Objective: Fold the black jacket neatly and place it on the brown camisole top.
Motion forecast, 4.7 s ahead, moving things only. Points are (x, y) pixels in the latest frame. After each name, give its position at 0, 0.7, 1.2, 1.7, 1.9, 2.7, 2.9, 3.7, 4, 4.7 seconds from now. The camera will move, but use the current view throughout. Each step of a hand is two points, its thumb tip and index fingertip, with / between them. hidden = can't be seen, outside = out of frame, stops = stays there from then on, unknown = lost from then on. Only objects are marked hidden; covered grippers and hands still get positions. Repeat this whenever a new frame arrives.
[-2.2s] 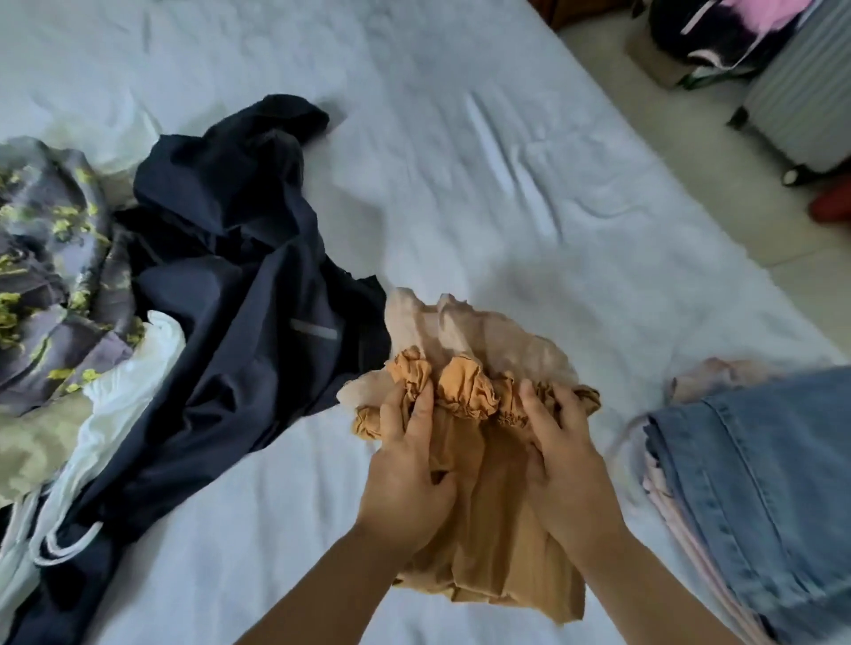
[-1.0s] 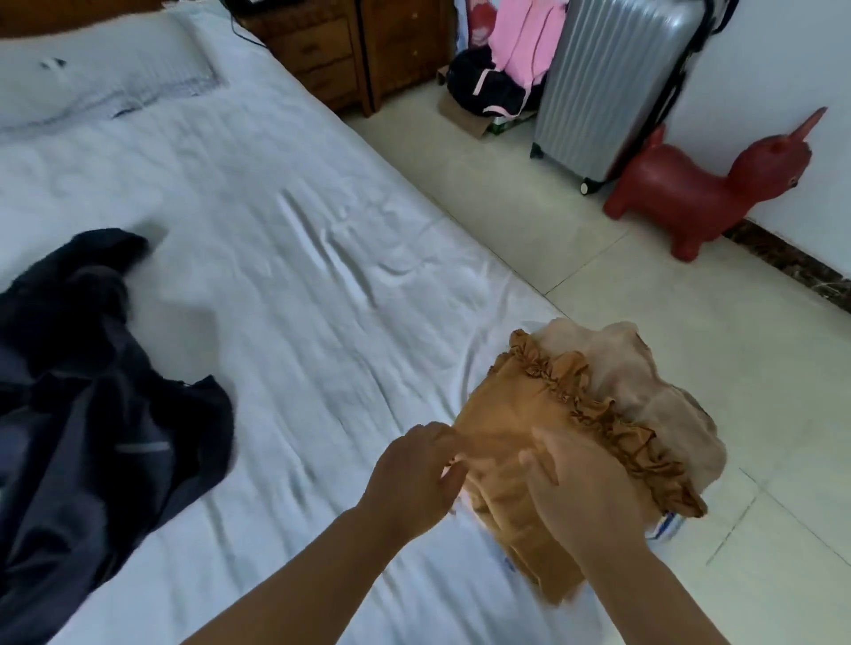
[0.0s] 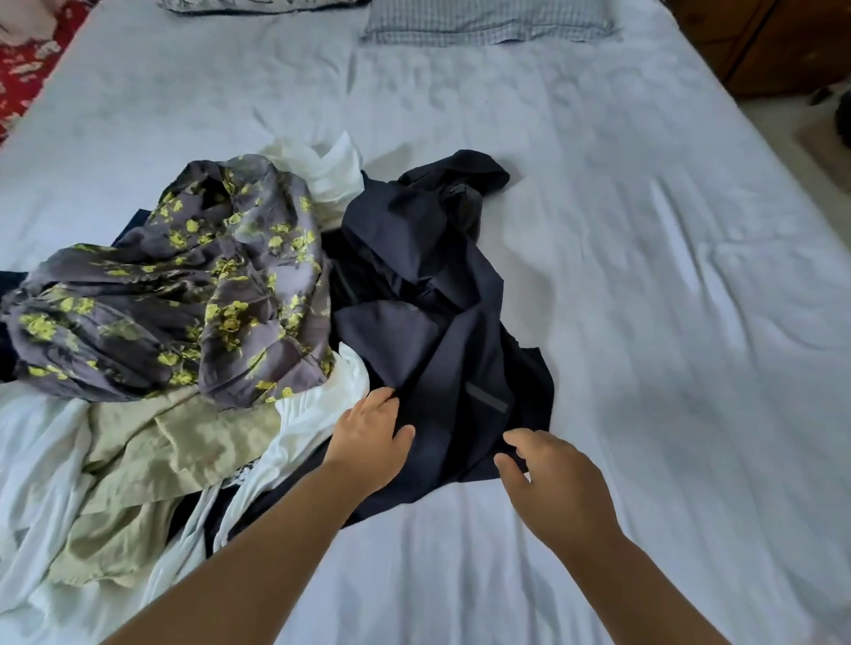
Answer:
black jacket: (425, 359) (422, 389) (427, 384) (398, 419) (394, 501) outside outside outside outside outside
left hand: (408, 414)/(397, 386) (422, 494)/(434, 468) (420, 407)/(414, 402) (401, 513)/(368, 473) outside outside outside outside/(424, 637) outside outside
right hand: (502, 442)/(501, 430) (500, 475)/(500, 452) (455, 446)/(468, 409) (408, 507)/(396, 427) (427, 596)/(413, 518) outside outside outside outside outside

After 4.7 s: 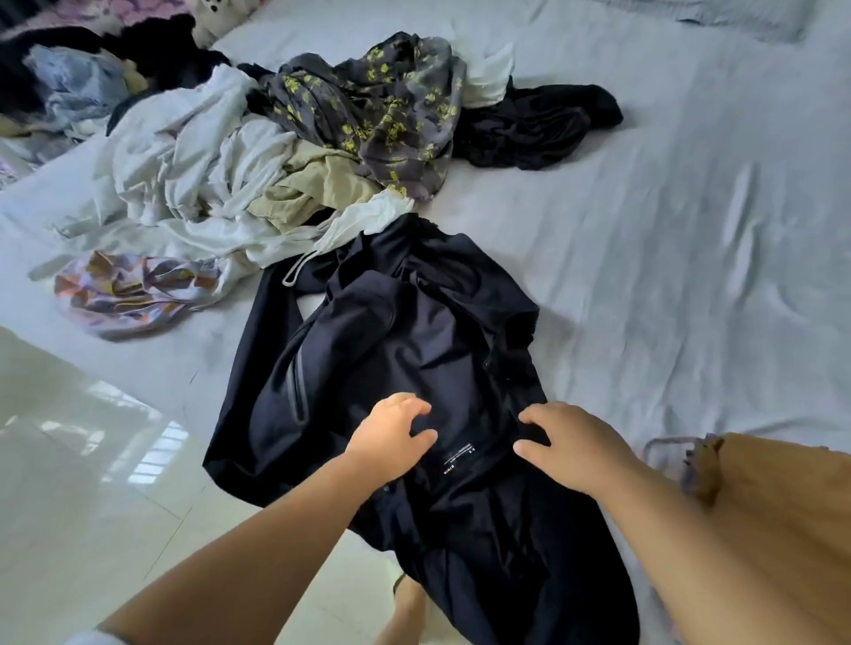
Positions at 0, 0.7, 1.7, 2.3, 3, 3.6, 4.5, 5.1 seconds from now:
black jacket: (425, 392) (415, 375) (523, 389) (504, 402) (489, 413) (487, 431) (508, 339) (582, 110)
left hand: (434, 427)/(429, 401) (359, 340)/(341, 310) (494, 333)/(484, 284) (374, 365)/(366, 349) (443, 337)/(442, 315) (459, 506)/(486, 460) (386, 194)/(437, 197) unknown
right hand: (514, 436)/(514, 406) (496, 375)/(532, 334) (602, 420)/(645, 380) (473, 458)/(468, 422) (566, 408)/(585, 399) (644, 500)/(604, 423) (644, 294)/(645, 278) unknown

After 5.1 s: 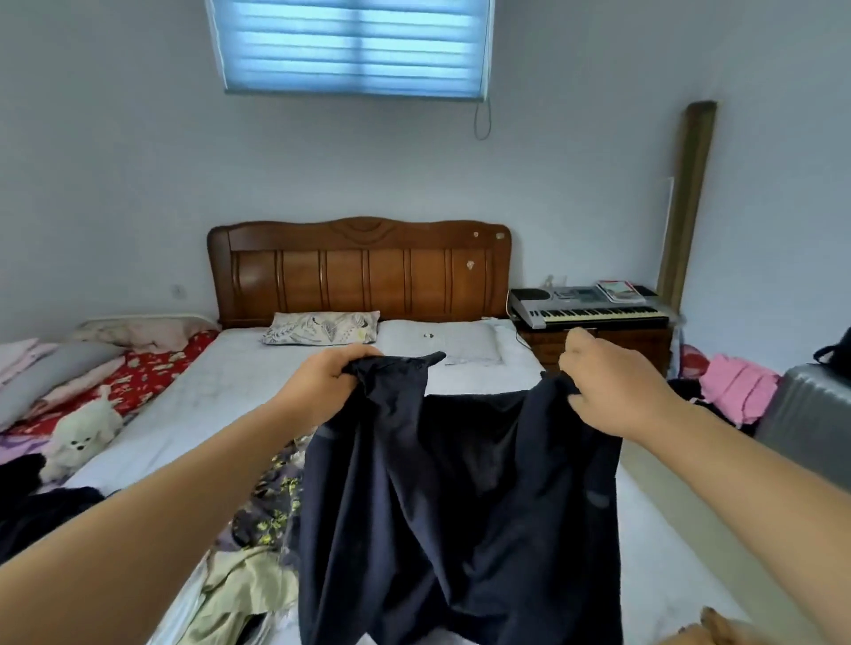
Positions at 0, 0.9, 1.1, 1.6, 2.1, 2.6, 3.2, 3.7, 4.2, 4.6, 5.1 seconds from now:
black jacket: (459, 505) (482, 394) (486, 347) (485, 554) outside outside outside (488, 637) (515, 615) stops
left hand: (337, 381)/(389, 367) (423, 270)/(443, 256) (422, 257)/(444, 242) (407, 499)/(436, 488) outside outside (428, 644)/(401, 615) (419, 624)/(412, 599) (525, 634)/(499, 604) (569, 624)/(557, 589) (480, 555)/(463, 530)
right hand: (568, 386)/(577, 383) (577, 255)/(578, 249) (586, 238)/(583, 229) (581, 507)/(561, 504) outside outside/(536, 641) (444, 576)/(436, 557) (437, 554)/(417, 547) (527, 556)/(507, 531) (576, 573)/(569, 558) (536, 557)/(532, 542)

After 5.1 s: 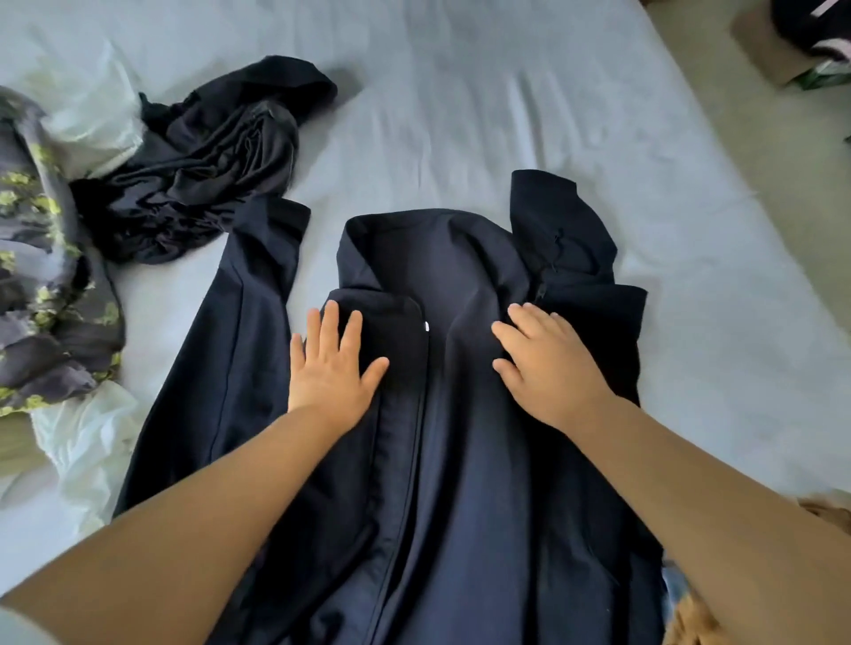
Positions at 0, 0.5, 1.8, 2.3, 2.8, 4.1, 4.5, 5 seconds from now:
black jacket: (439, 452) (411, 414) (369, 364) (356, 399) (334, 446) (394, 425) (411, 413) (409, 401)
left hand: (381, 352)/(349, 306) (353, 310)/(356, 297) (230, 241)/(223, 214) (285, 324)/(269, 277) (60, 395)/(46, 402) (560, 452)/(556, 392) (562, 414)/(548, 412) (533, 357)/(520, 358)
right hand: (495, 357)/(493, 322) (386, 320)/(394, 282) (386, 246)/(397, 237) (321, 321)/(330, 274) (290, 418)/(296, 365) (582, 383)/(586, 370) (601, 328)/(604, 286) (655, 268)/(656, 264)

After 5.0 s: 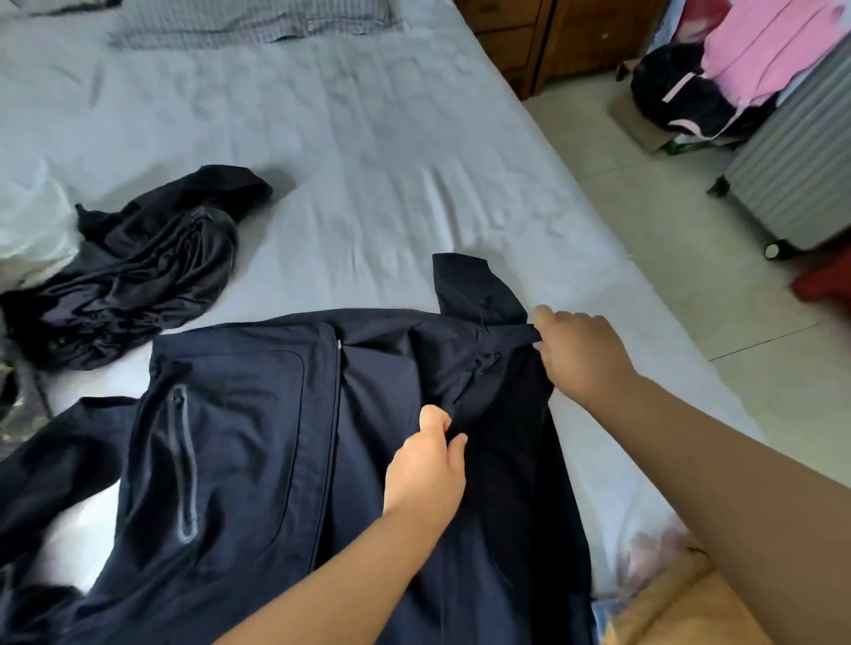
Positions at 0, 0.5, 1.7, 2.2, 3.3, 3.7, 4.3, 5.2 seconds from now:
black jacket: (352, 479) (324, 492) (358, 490) (328, 555) (328, 555) (328, 555) (328, 555) (360, 427)
left hand: (458, 424)/(447, 426) (312, 447)/(289, 420) (356, 389)/(352, 354) outside/(371, 635) outside outside (556, 407)/(531, 369) (570, 294)/(591, 295)
right hand: (548, 334)/(548, 332) (393, 368)/(383, 316) (437, 355)/(436, 313) outside/(399, 612) outside outside (577, 400)/(572, 394) (616, 285)/(581, 320)

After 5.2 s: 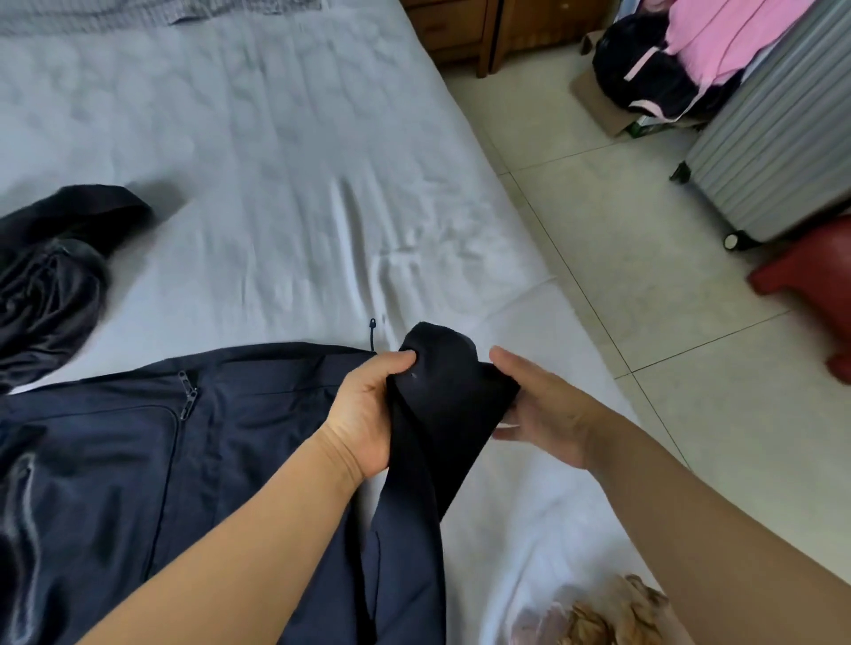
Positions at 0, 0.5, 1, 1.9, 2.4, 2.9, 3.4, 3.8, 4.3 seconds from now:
black jacket: (226, 499) (183, 533) outside outside outside outside outside outside outside
left hand: (422, 367)/(452, 364) (382, 376)/(368, 354) (420, 618)/(417, 538) outside (35, 619)/(55, 574) (124, 491)/(119, 459) (37, 506)/(29, 451) (81, 531)/(72, 468) outside
right hand: (481, 349)/(471, 368) (512, 360)/(500, 316) (729, 354)/(735, 290) outside outside/(258, 637) outside outside outside outside

